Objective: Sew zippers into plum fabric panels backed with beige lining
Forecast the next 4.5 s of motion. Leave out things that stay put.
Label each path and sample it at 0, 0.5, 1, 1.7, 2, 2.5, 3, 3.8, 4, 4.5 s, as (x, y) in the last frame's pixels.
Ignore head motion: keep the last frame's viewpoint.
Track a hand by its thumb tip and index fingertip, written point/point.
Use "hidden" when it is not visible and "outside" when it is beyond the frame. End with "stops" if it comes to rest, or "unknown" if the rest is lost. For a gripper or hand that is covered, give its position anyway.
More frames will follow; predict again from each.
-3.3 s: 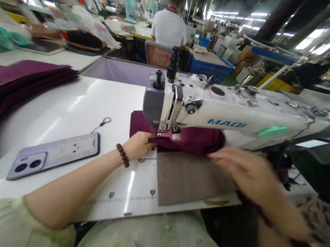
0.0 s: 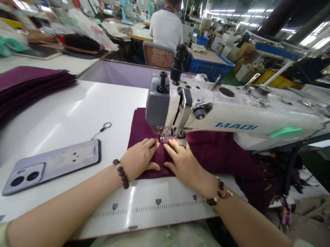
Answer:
plum fabric panel with zipper and beige lining: (195, 148) (193, 147) (186, 151) (185, 152) (185, 153) (184, 153) (187, 151) (189, 150) stops
left hand: (161, 166)/(159, 147) (163, 164)/(159, 145) (162, 162)/(161, 142) (162, 160)/(160, 141) (162, 160)/(160, 141) (164, 160)/(161, 141) stops

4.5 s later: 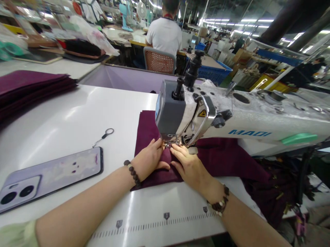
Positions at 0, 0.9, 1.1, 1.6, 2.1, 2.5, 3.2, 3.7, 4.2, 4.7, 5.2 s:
plum fabric panel with zipper and beige lining: (197, 155) (196, 154) (194, 155) (180, 192) (178, 191) (178, 188) (179, 190) (179, 190) (183, 209) (189, 218) (196, 180)
left hand: (170, 169)/(167, 145) (170, 162)/(166, 143) (163, 158)/(163, 144) (168, 172)/(169, 156) (166, 174)/(169, 158) (166, 169)/(169, 154) (166, 167)/(171, 156) (164, 167)/(170, 157) (115, 241)/(152, 226) outside (165, 243)/(168, 237)
right hand: (174, 161)/(169, 150) (176, 156)/(178, 144) (190, 164)/(187, 154) (178, 170)/(172, 156) (179, 170)/(171, 157) (178, 167)/(171, 153) (179, 165)/(171, 152) (179, 164)/(171, 154) (181, 168)/(173, 174) outside/(180, 239) (218, 245)/(201, 213)

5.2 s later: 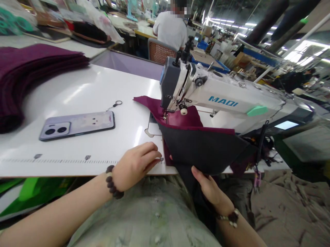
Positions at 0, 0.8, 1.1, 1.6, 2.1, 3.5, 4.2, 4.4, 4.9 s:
plum fabric panel with zipper and beige lining: (183, 137) (182, 139) (184, 139) (181, 140) (175, 157) (169, 152) (166, 146) (166, 145) (168, 144)
left hand: (159, 157)/(161, 158) (167, 164)/(165, 166) (167, 165)/(161, 168) (164, 158)/(162, 163) (151, 138)/(148, 141) (163, 156)/(166, 145) (163, 147)/(165, 135) (164, 144)/(165, 132) (161, 151)/(164, 136)
right hand: (192, 167)/(185, 161) (190, 170)/(183, 160) (192, 164)/(179, 158) (189, 171)/(183, 161) (184, 187)/(167, 165) (170, 140)/(166, 131) (168, 129)/(166, 121) (167, 126)/(166, 118) (170, 142)/(167, 130)

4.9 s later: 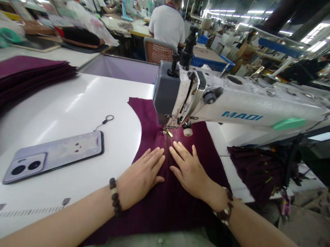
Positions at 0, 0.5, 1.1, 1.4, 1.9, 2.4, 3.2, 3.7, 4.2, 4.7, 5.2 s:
plum fabric panel with zipper and beige lining: (170, 168) (169, 167) (170, 157) (169, 152) (169, 148) (168, 141) (167, 133) (166, 134) (167, 133) (179, 146) (181, 151)
left hand: (163, 178)/(166, 158) (163, 180)/(167, 163) (162, 169)/(166, 153) (162, 163)/(166, 149) (163, 167)/(168, 155) (162, 156)/(166, 147) (162, 146)/(166, 138) (162, 146)/(166, 138) (162, 147)/(167, 138) (156, 135)/(158, 130) (165, 154)/(163, 139)
right hand: (174, 166)/(169, 149) (174, 164)/(168, 149) (173, 155)/(169, 141) (172, 150)/(168, 135) (173, 153)/(170, 139) (171, 143)/(169, 132) (170, 135)/(169, 136) (170, 135)/(169, 136) (171, 134)/(169, 136) (175, 180)/(176, 160) (183, 159)/(183, 144)

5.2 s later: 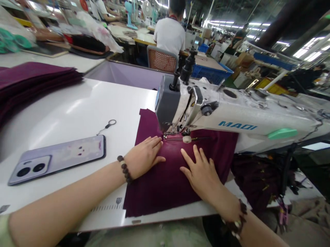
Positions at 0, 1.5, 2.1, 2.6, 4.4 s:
left hand: (165, 159)/(163, 143) (166, 162)/(164, 141) (167, 158)/(165, 137) (167, 157)/(165, 137) unknown
right hand: (183, 164)/(182, 149) (170, 151)/(167, 140) (169, 148)/(167, 138) (169, 147)/(167, 137) (207, 176)/(202, 179)

